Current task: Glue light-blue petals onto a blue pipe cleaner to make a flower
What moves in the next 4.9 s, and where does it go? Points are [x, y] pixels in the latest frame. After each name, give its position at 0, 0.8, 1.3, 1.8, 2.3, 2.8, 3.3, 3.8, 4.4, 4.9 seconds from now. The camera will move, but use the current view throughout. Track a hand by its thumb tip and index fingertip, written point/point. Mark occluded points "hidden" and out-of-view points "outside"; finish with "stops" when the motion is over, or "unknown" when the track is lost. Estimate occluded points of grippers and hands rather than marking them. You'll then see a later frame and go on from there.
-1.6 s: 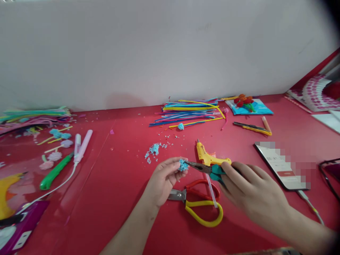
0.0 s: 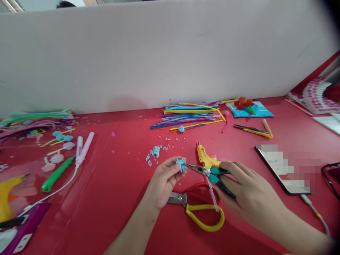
teal-handled needle-nose pliers: [214, 175] [214, 175] [213, 173] [212, 171] [209, 170] [216, 176] [216, 176] [217, 176] [218, 180] [216, 180]
right hand: [219, 184]/[219, 185] [220, 185]/[218, 183] [226, 185]/[220, 179] [225, 181]/[221, 179] [221, 181]/[215, 176] [223, 190]/[226, 194] [224, 187]/[222, 181] [225, 187]/[223, 188] [221, 191]/[220, 199] [222, 189]/[224, 196]

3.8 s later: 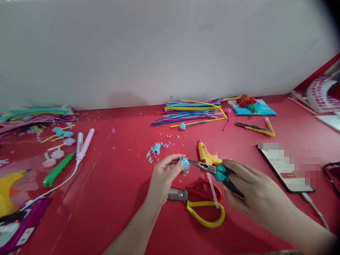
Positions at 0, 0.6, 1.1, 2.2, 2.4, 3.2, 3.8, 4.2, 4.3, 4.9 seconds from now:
right hand: [227, 184]/[224, 185] [223, 188]/[222, 196] [223, 186]/[225, 193] [226, 184]/[223, 181] [224, 182]/[223, 180] [223, 182]/[223, 182] [221, 182]/[222, 185] [222, 182]/[223, 185] [221, 182]/[222, 186] [219, 184]/[223, 190]

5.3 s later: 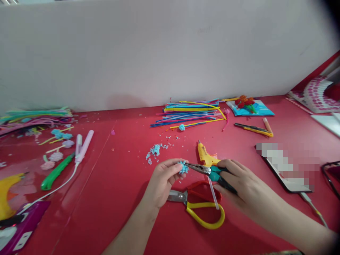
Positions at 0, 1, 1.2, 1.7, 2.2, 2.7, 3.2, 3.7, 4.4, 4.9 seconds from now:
light-blue pipe cleaner flower: [183, 168] [182, 166] [182, 166] [182, 166] [183, 167] [184, 169] [181, 161] [183, 164] stops
left hand: [183, 165]/[185, 162] [183, 165]/[184, 160] [182, 165]/[183, 161] [182, 165]/[183, 161] [183, 166]/[184, 163] [183, 166]/[186, 167] [183, 164]/[180, 156] [181, 164]/[183, 159] [182, 166]/[185, 161] [179, 165]/[182, 163]
right hand: [218, 184]/[220, 187] [217, 180]/[219, 179] [216, 181]/[219, 180] [217, 182]/[218, 182] [219, 182]/[217, 180] [229, 181]/[219, 174] [218, 177]/[214, 173] [221, 181]/[224, 184] [218, 182]/[218, 183] [219, 183]/[221, 185]

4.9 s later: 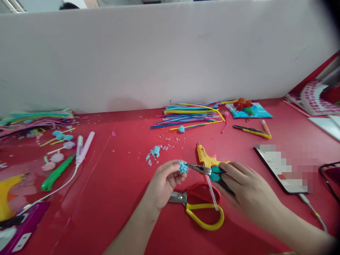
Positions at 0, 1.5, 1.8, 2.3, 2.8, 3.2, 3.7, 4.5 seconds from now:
left hand: [179, 166]/[181, 164] [181, 165]/[182, 168] [182, 164]/[180, 160] [182, 165]/[182, 159] [183, 166]/[184, 161] [184, 167]/[185, 166] [183, 165]/[185, 166] [183, 167]/[183, 157]
right hand: [218, 183]/[220, 185] [230, 180]/[220, 173] [220, 178]/[216, 173] [217, 179]/[222, 182] [217, 180]/[222, 183] [219, 180]/[221, 182] [224, 180]/[218, 177] [222, 182]/[224, 183]

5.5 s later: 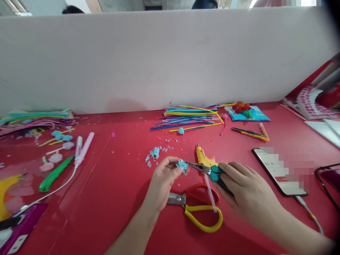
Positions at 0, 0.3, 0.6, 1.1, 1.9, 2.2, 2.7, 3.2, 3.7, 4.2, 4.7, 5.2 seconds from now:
left hand: [183, 168]/[180, 163] [183, 168]/[179, 166] [180, 166]/[178, 163] [181, 167]/[182, 162] [181, 167]/[183, 170] [182, 167]/[179, 161] [181, 167]/[178, 160] [184, 169]/[181, 162] [185, 171]/[180, 166] [183, 168]/[181, 165] [182, 167]/[180, 160] [180, 167]/[183, 158]
right hand: [218, 182]/[218, 183] [224, 184]/[219, 181] [221, 181]/[220, 179] [218, 182]/[220, 185] [224, 183]/[219, 179] [218, 180]/[216, 178] [215, 183]/[219, 187] [216, 184]/[218, 187] [219, 184]/[218, 181] [221, 180]/[218, 179] [218, 177]/[215, 174] [216, 183]/[220, 185]

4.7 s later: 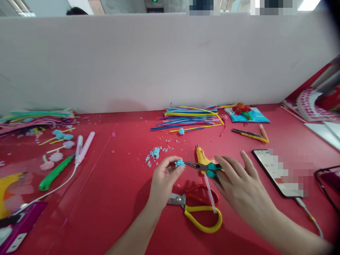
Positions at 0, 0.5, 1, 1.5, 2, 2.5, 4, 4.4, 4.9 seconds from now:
teal-handled needle-nose pliers: [211, 170] [214, 174] [213, 175] [212, 175] [211, 173] [215, 175] [216, 173] [215, 176] [213, 175]
right hand: [218, 177]/[215, 174] [216, 184]/[220, 186] [217, 184]/[220, 187] [217, 182]/[218, 183] [219, 183]/[217, 179] [218, 184]/[222, 187] [218, 182]/[222, 184] [218, 185]/[222, 188] [218, 183]/[219, 184]

